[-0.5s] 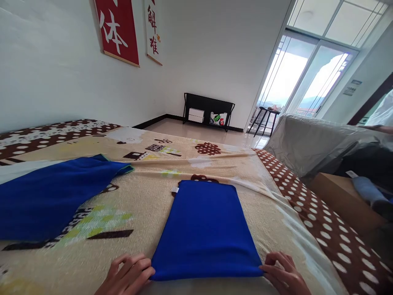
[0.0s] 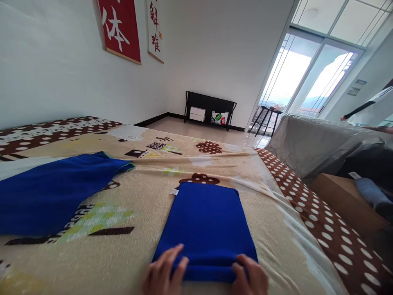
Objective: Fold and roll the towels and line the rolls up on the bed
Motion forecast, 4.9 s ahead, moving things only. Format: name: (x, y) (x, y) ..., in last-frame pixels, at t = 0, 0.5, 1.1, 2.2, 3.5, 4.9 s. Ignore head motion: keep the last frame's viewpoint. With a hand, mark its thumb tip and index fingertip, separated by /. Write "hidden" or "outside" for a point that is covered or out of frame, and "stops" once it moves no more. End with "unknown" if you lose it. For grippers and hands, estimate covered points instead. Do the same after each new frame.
left hand: (176, 268)/(186, 259) (187, 275)/(198, 260) (193, 260)/(206, 239) (154, 265)/(158, 254) unknown
right hand: (240, 271)/(231, 265) (232, 277)/(223, 255) (220, 260)/(213, 240) (258, 265)/(260, 274) (257, 271)/(253, 259) (236, 258)/(238, 240)

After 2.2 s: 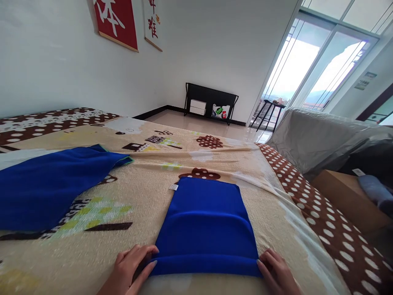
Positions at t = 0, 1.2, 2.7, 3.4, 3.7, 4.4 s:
blue towel: (207, 226) (207, 224) (207, 230) (207, 230) (206, 229) (207, 238)
right hand: (259, 263)/(261, 271) (258, 268)/(254, 256) (237, 256)/(239, 238) (252, 259)/(251, 244) (255, 271)/(251, 255) (235, 269)/(229, 255)

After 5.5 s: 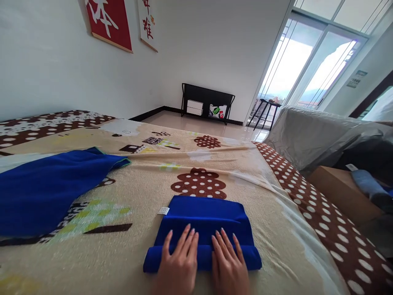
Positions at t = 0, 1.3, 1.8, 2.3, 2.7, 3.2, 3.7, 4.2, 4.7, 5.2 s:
left hand: (190, 251)/(199, 234) (156, 258)/(169, 244) (164, 253)/(169, 236) (172, 212)/(174, 212) (173, 210)/(171, 211) (174, 208)/(169, 210) (172, 200)/(171, 196) (161, 217)/(170, 207) (153, 253)/(172, 239) (189, 245)/(199, 228)
right hand: (217, 252)/(213, 236) (249, 261)/(238, 246) (242, 252)/(241, 236) (238, 216)/(237, 216) (241, 210)/(243, 213) (242, 208)/(243, 211) (242, 208)/(241, 208) (252, 223)/(245, 216) (251, 254)/(240, 240) (222, 247)/(213, 230)

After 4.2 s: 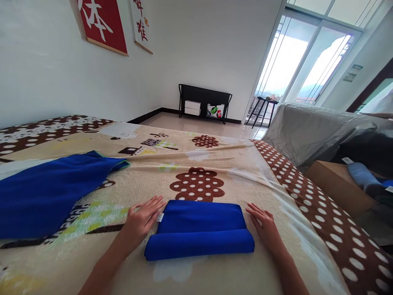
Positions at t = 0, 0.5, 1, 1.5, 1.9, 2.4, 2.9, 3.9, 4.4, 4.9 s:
blue towel: (201, 231) (202, 229) (200, 230) (201, 228) (198, 240) (198, 235) (210, 225) (291, 172) (273, 181) (274, 181)
left hand: (160, 216)/(169, 206) (153, 250)/(171, 236) (188, 241)/(197, 225) (163, 242)/(177, 222) (171, 243)/(182, 229) (167, 243)/(174, 225) (173, 246)/(176, 230) (205, 267)/(206, 252) (59, 221)/(54, 214) unknown
right hand: (249, 218)/(242, 212) (249, 248)/(238, 234) (220, 242)/(211, 226) (239, 242)/(230, 222) (227, 249)/(215, 231) (234, 243)/(229, 224) (246, 227)/(236, 209) (296, 145)/(302, 138) (284, 201)/(281, 194) (275, 215)/(274, 201)

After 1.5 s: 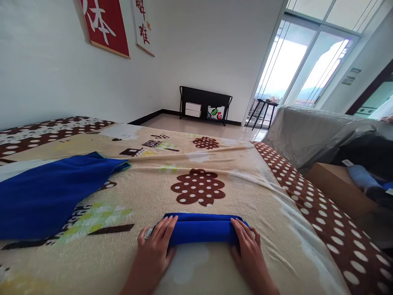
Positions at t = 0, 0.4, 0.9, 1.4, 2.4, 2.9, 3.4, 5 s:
blue towel: (203, 229) (199, 241) (199, 237) (212, 226) (292, 174) (273, 183) stops
blue towel: (47, 195) (47, 195) (47, 195) (47, 195) (47, 195) (47, 195) hidden (185, 248)
left hand: (165, 243)/(179, 223) (173, 244)/(184, 231) (168, 244)/(176, 226) (174, 247)/(178, 231) (206, 269)/(207, 254) (63, 221)/(58, 214) unknown
right hand: (240, 244)/(231, 223) (228, 251)/(216, 232) (235, 245)/(230, 226) (248, 229)/(238, 210) (296, 148)/(303, 141) (285, 203)/(282, 196) (276, 217)/(276, 203) (285, 237)/(277, 224)

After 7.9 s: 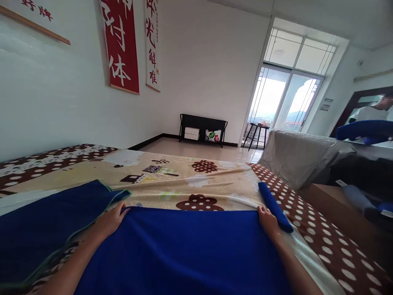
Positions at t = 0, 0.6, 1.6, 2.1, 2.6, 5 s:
blue towel: (187, 252) (190, 260) (191, 259) (191, 259) (190, 262) (189, 268)
left hand: (130, 208)/(127, 207) (144, 218)/(147, 206) (138, 221)/(135, 210) stops
right hand: (256, 213)/(258, 208) (243, 222)/(241, 213) (253, 226)/(255, 215) (253, 226)/(256, 215) (255, 225)/(256, 214) (274, 285)/(272, 266)

